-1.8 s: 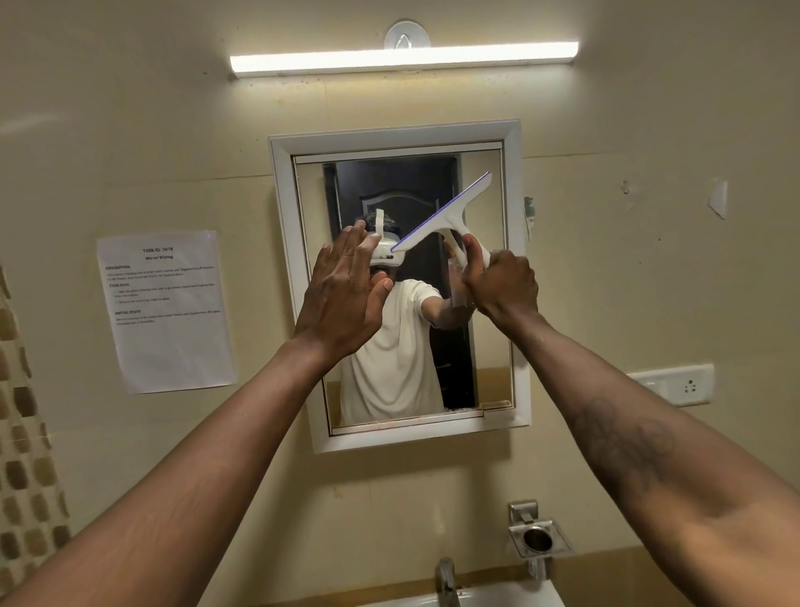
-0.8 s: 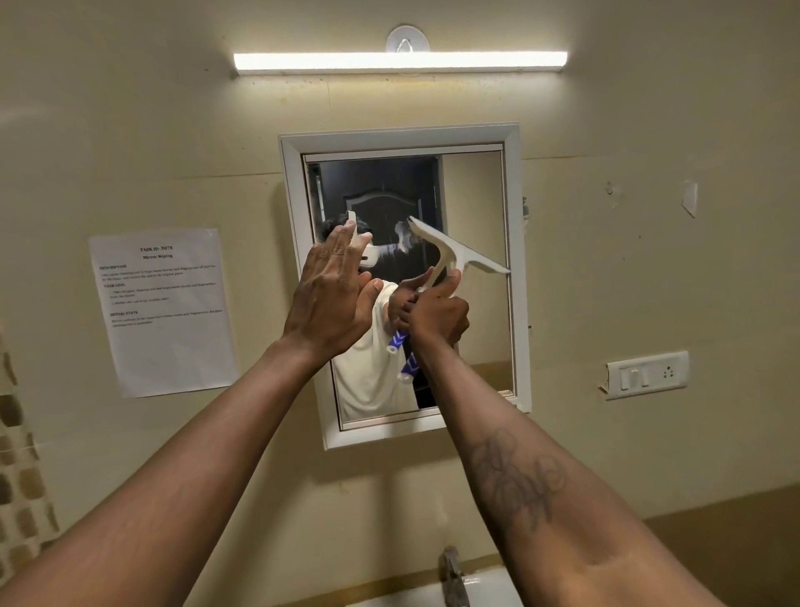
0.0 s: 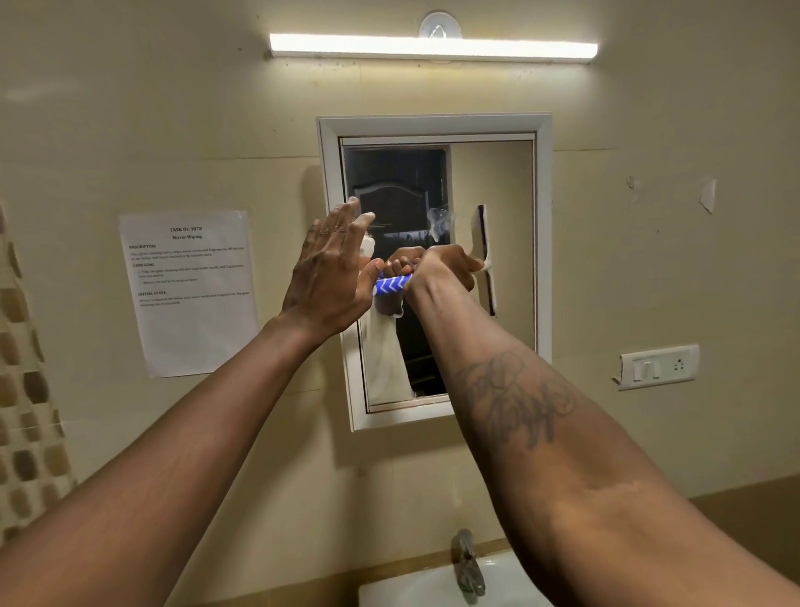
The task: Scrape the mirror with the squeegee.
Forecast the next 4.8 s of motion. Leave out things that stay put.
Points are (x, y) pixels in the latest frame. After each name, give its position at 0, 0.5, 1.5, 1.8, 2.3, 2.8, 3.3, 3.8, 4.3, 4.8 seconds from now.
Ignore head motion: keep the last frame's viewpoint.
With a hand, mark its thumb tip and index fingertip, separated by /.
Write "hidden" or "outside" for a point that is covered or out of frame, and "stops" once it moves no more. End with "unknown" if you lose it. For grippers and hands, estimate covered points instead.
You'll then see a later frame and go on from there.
white and blue squeegee: (476, 264) (458, 256) (429, 259) (416, 261) (403, 265) (399, 272) (402, 280) (410, 294) (415, 307) (420, 333)
left hand: (377, 263)/(367, 214) (382, 260)/(368, 215) (363, 262)/(350, 223) (349, 264)/(338, 224) (344, 270)/(331, 229) (343, 280)/(331, 241) (339, 294)/(326, 253) (346, 311)/(335, 270) (351, 323)/(339, 284) (359, 340)/(347, 303)
right hand: (472, 261)/(445, 252) (430, 247)/(429, 248) (421, 258)/(387, 272) (404, 262)/(371, 278) (392, 269)/(380, 289) (391, 275)/(382, 296) (395, 285)/(383, 305) (402, 305)/(388, 332) (410, 323)/(396, 357) (416, 350)/(406, 382)

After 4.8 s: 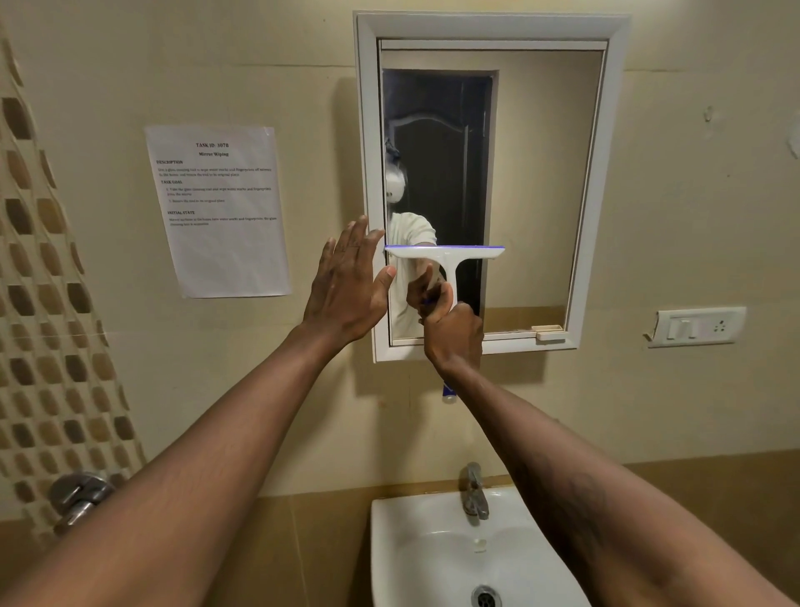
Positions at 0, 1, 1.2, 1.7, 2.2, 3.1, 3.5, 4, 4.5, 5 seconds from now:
white and blue squeegee: (450, 269) (450, 332) (451, 341) (450, 353) (450, 359) (462, 377) (441, 321) (426, 212) (415, 206) (415, 202)
left hand: (387, 269)/(377, 231) (391, 310)/(384, 275) (393, 317)/(389, 283) (401, 337)/(396, 300) (401, 357)/(397, 318) (407, 360)/(401, 319) (394, 317)/(386, 281) (388, 244)/(376, 207) (380, 238)/(367, 200) (384, 237)/(371, 198)
right hand: (445, 286)/(432, 318) (445, 348)/(436, 378) (445, 357)/(436, 390) (449, 365)/(440, 398) (449, 371)/(442, 405) (464, 390)/(461, 421) (452, 320)/(484, 348) (445, 211)/(468, 213) (431, 202)/(464, 217) (430, 202)/(464, 218)

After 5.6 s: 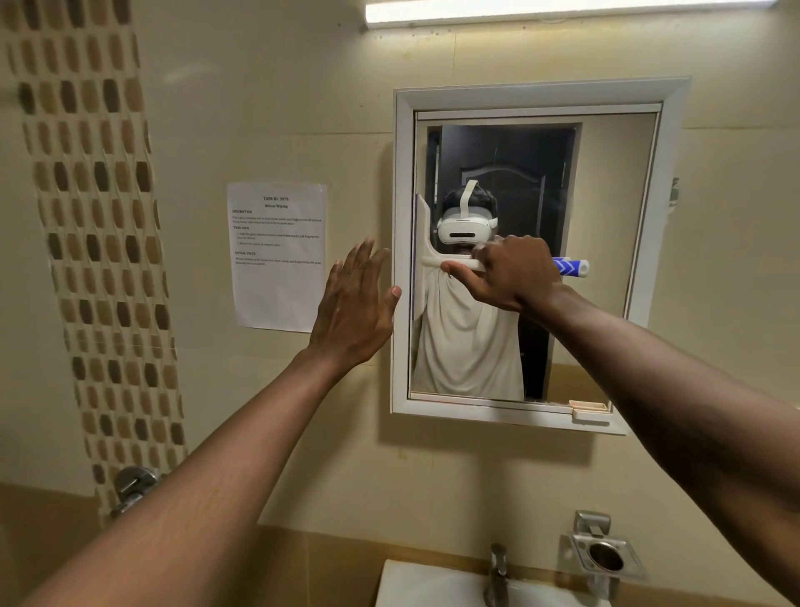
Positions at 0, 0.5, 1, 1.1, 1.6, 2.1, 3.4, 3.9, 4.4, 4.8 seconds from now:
white and blue squeegee: (436, 262) (468, 270) (465, 230) (454, 232) (469, 233) (501, 232) (534, 243) (547, 212) (532, 283) (498, 199)
left hand: (390, 289)/(382, 253) (400, 291)/(393, 253) (419, 277)/(412, 237) (422, 276)/(416, 235) (426, 279)/(423, 240) (437, 267)/(429, 224) (433, 279)/(430, 241) (453, 285)/(451, 246) (453, 306)/(449, 267) (427, 288)/(423, 248)
right hand: (451, 263)/(492, 277) (482, 274)/(518, 284) (479, 228)/(523, 253) (465, 234)/(513, 252) (483, 231)/(523, 254) (506, 232)/(538, 249) (533, 254)/(525, 296) (545, 225)/(526, 263) (532, 296)/(517, 323) (497, 215)/(478, 249)

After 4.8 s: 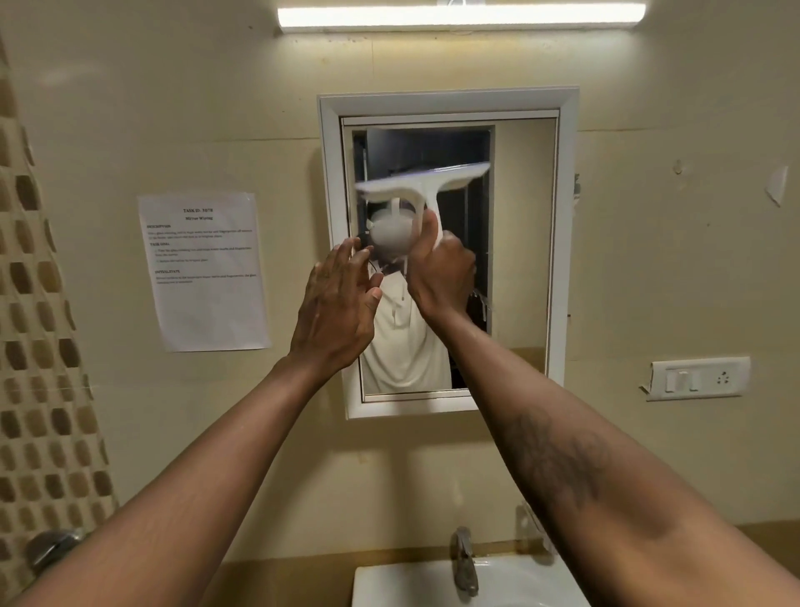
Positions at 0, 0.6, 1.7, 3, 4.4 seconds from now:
white and blue squeegee: (430, 200) (420, 229) (452, 260) (422, 292) (447, 155)
left hand: (371, 291)/(363, 252) (356, 301)/(347, 265) (374, 312)/(368, 275) (348, 332)/(340, 295) (346, 294)/(336, 254)
right hand: (431, 216)/(416, 249) (414, 246)/(409, 272) (453, 278)/(440, 302) (418, 312)/(425, 322) (448, 172)/(433, 216)

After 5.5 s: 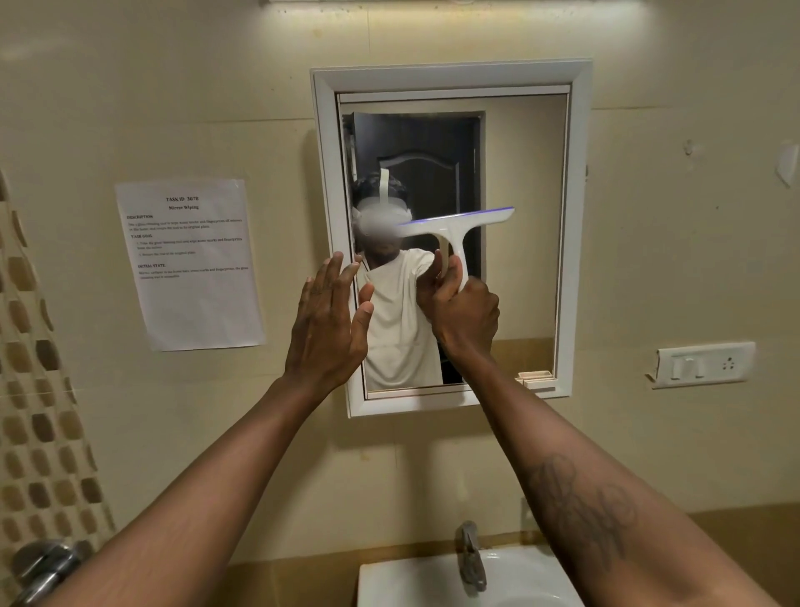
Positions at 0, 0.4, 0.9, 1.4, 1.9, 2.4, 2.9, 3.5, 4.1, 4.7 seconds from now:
white and blue squeegee: (458, 243) (456, 303) (455, 348) (426, 321) (425, 343) (427, 387) (442, 396) (479, 343) (483, 406) (462, 297)
left hand: (363, 305)/(352, 264) (370, 319)/(358, 278) (365, 343)/(355, 302) (351, 340)/(342, 296) (341, 351)/(333, 306) (333, 364)/(324, 321) (342, 366)/(336, 321) (371, 354)/(362, 309) (389, 376)/(382, 329) (365, 346)/(356, 298)
right hand: (458, 261)/(445, 292) (456, 326)/(451, 333) (454, 369)/(451, 379) (426, 342)/(421, 360) (423, 364)/(431, 365) (424, 412)/(417, 441) (442, 416)/(435, 443) (480, 360)/(471, 392) (484, 417)/(478, 455) (463, 314)/(456, 337)

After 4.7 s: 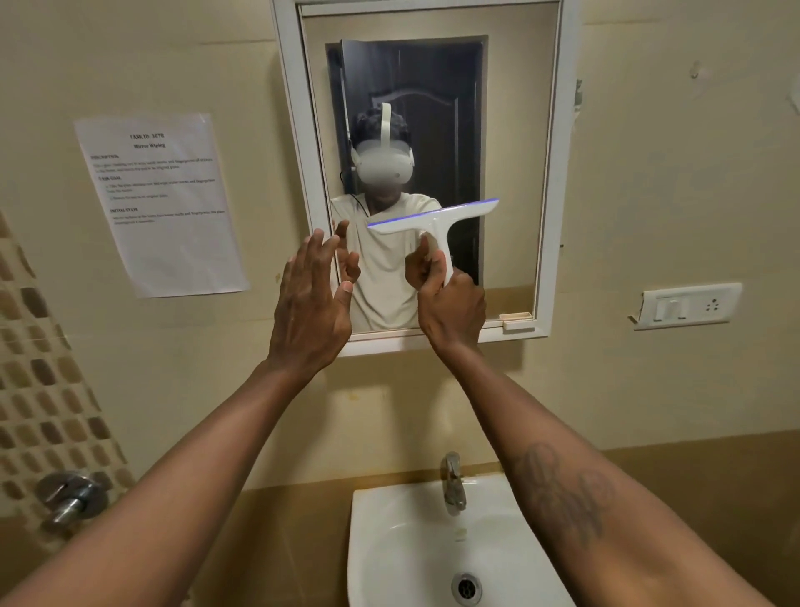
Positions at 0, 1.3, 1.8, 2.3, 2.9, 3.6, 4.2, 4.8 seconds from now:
white and blue squeegee: (440, 237) (476, 304) (484, 342) (410, 359) (364, 341) (424, 338) (493, 336) (500, 348)
left hand: (340, 287)/(329, 238) (352, 298)/(343, 247) (379, 307)/(370, 256) (354, 308)/(344, 255) (304, 308)/(290, 257) (319, 304)/(304, 257) (384, 300)/(374, 246) (419, 319)/(412, 266)
right hand: (440, 254)/(436, 278) (477, 316)/(466, 346) (482, 352)/(479, 386) (415, 367)/(449, 393) (372, 341)/(415, 353) (434, 338)/(476, 355) (502, 342)/(538, 366) (504, 351)/(510, 382)

